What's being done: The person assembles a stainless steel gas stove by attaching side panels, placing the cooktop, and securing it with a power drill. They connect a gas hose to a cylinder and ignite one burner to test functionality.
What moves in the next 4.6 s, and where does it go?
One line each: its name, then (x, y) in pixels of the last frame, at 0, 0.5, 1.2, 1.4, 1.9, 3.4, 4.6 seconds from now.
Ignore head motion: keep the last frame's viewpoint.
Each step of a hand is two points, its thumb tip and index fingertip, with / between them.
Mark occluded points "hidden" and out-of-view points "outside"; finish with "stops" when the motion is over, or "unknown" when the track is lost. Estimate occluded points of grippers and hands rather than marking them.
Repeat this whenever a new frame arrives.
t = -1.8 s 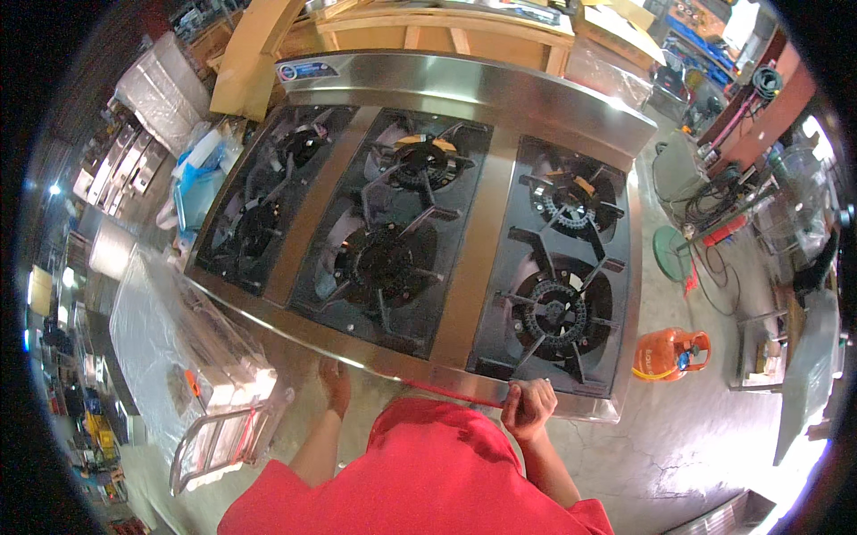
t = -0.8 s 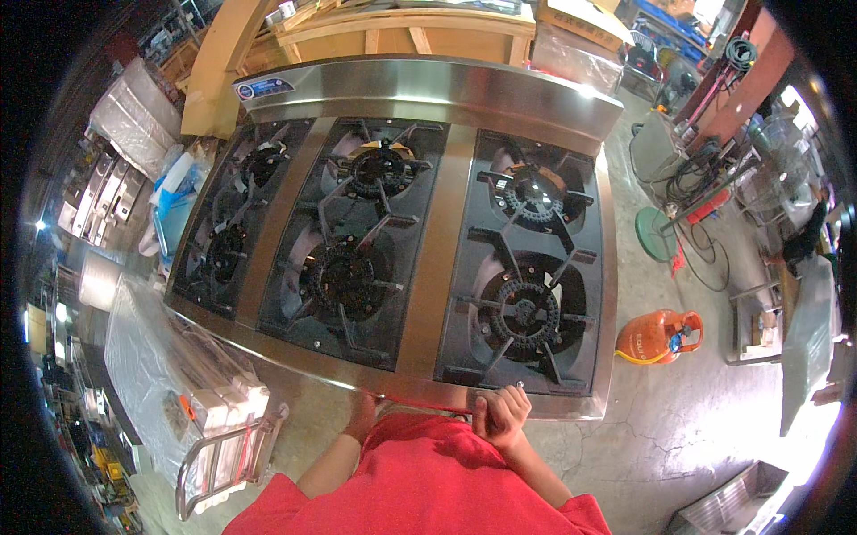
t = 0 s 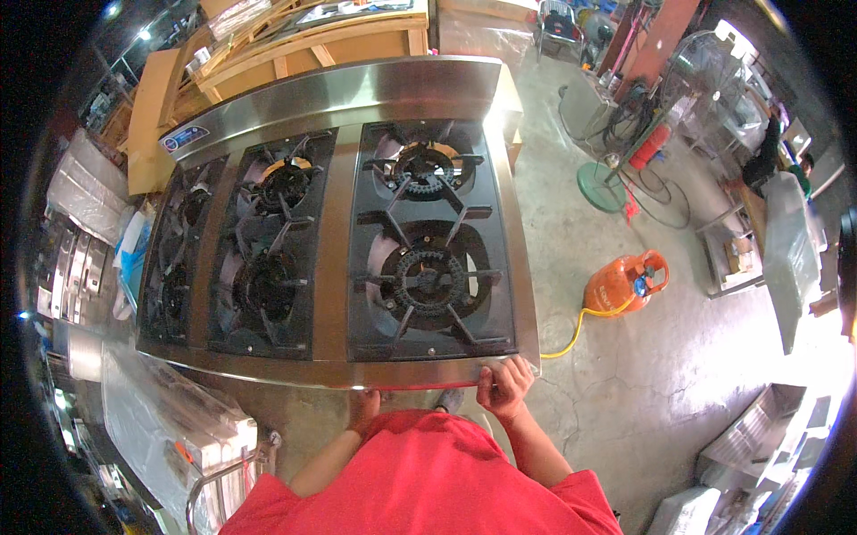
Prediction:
left hand: (376, 385)/(370, 384) (375, 378)/(386, 381) (383, 385)/(380, 382) (376, 379)/(383, 377) (381, 386)/(391, 388) (417, 408)/(408, 404) (584, 441)/(573, 447)
right hand: (488, 367)/(489, 368) (484, 367)/(486, 369) (484, 367)/(486, 366) (485, 364)/(487, 365) (516, 353)/(508, 359) (495, 310)/(500, 308) (626, 282)/(632, 277)

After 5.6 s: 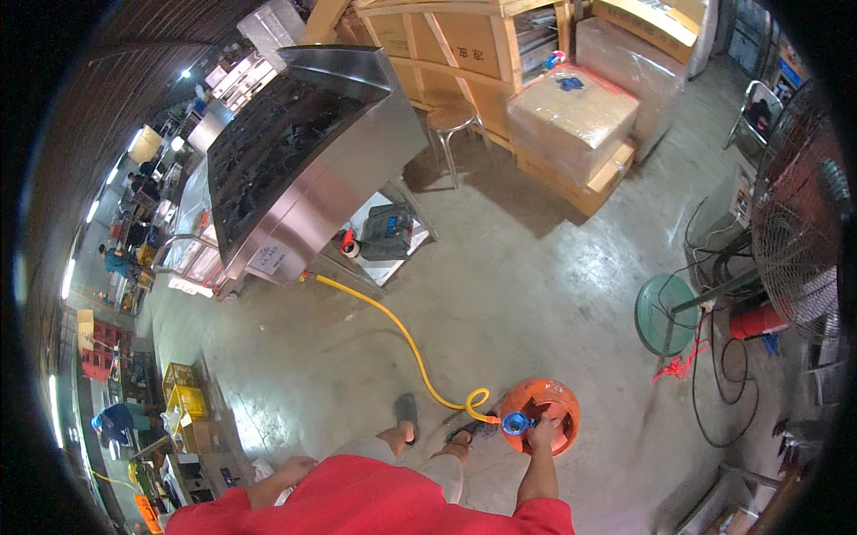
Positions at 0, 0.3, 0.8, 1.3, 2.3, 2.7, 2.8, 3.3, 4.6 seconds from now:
left hand: (316, 463)/(316, 463) (315, 457)/(315, 458) (312, 456)/(312, 454) (306, 428)/(310, 431) (228, 240)/(234, 245) (245, 184)/(244, 181) (250, 182)/(251, 178) stops
right hand: (533, 428)/(540, 418) (536, 434)/(542, 414) (539, 435)/(544, 411) (427, 432)/(437, 411) (235, 210)/(238, 213) (245, 208)/(248, 218) (242, 209)/(246, 219) (245, 211)/(247, 222) (249, 217)/(254, 221)

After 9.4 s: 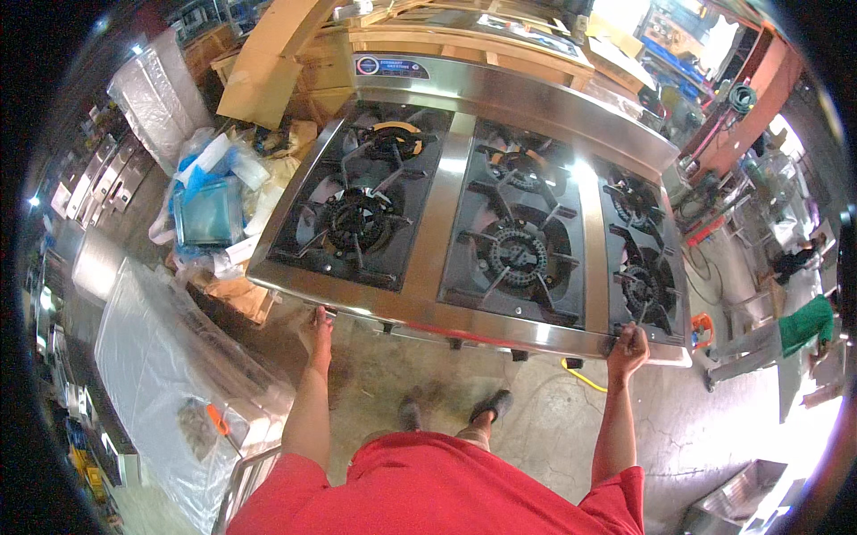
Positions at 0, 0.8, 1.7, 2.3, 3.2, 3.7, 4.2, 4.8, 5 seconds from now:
left hand: (321, 309)/(321, 310) (328, 311)/(322, 303) (315, 302)/(326, 306) (321, 306)/(322, 304) (327, 257)/(326, 255) (358, 200)/(366, 191) (365, 213)/(376, 203) stops
right hand: (632, 325)/(626, 334) (633, 323)/(627, 334) (633, 322)/(628, 332) (633, 322)/(627, 332) (641, 337)/(631, 343) (646, 348)/(637, 352) stops

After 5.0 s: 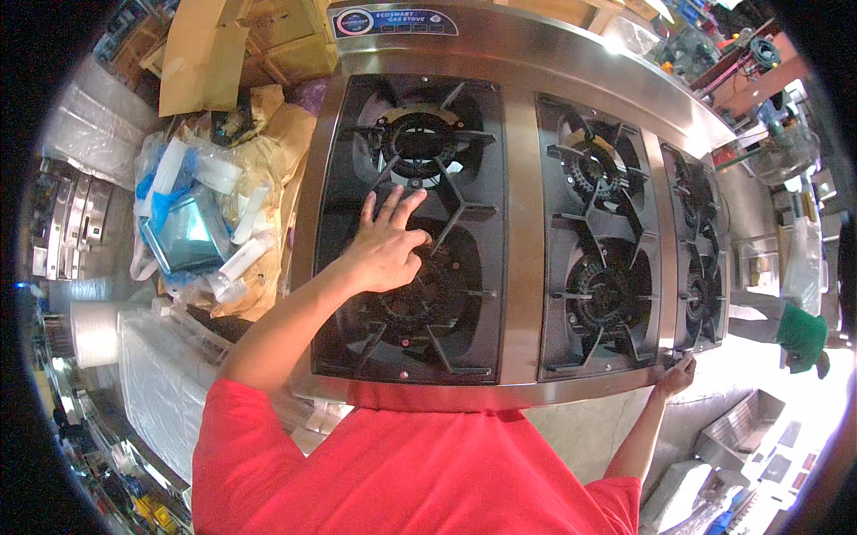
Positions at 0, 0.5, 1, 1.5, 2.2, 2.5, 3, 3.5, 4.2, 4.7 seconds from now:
red and black cordless drill: hidden hidden hidden hidden hidden hidden (572, 382) (485, 290) (480, 342) (572, 465)
left hand: (412, 256)/(422, 240) (413, 257)/(421, 239) (410, 255)/(423, 238) (317, 252)/(328, 212) (324, 320)/(300, 280) (316, 311)/(292, 274) (499, 460)/(506, 447) (467, 310)/(470, 289) (469, 355)/(467, 339) (554, 468)/(574, 454)
right hand: (692, 352)/(685, 351) (692, 352)/(685, 351) (692, 351)/(684, 352) (693, 351)/(688, 351) (681, 372)/(686, 368) (666, 364)/(678, 359) (596, 420)/(596, 411) (476, 430)/(468, 427) (468, 415)/(458, 414) (601, 485)/(605, 467)

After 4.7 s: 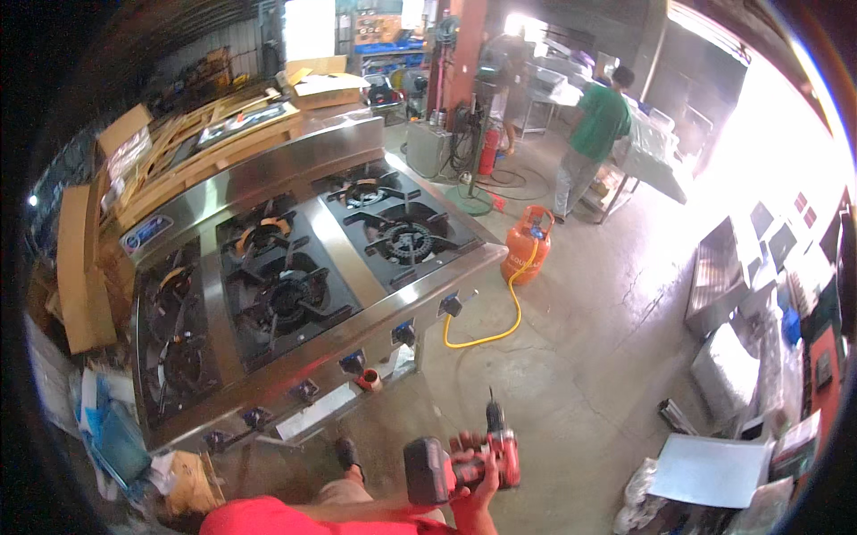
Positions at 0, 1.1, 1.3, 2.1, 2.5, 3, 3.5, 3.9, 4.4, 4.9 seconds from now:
red and black cordless drill: (469, 464) (290, 324) (274, 325) (276, 320) (275, 310) (272, 309) (278, 303) (271, 302) (293, 287) (273, 296)
left hand: (451, 480)/(454, 453) (188, 349)/(185, 338) stops
right hand: (493, 457)/(484, 438) (206, 331)/(214, 318) (190, 331)/(198, 322) (189, 331)/(198, 324) (185, 326)/(192, 316) (183, 327)/(191, 319) (187, 321)/(197, 315) (180, 324)/(188, 316) (196, 319)/(218, 316) (180, 324)/(188, 310)

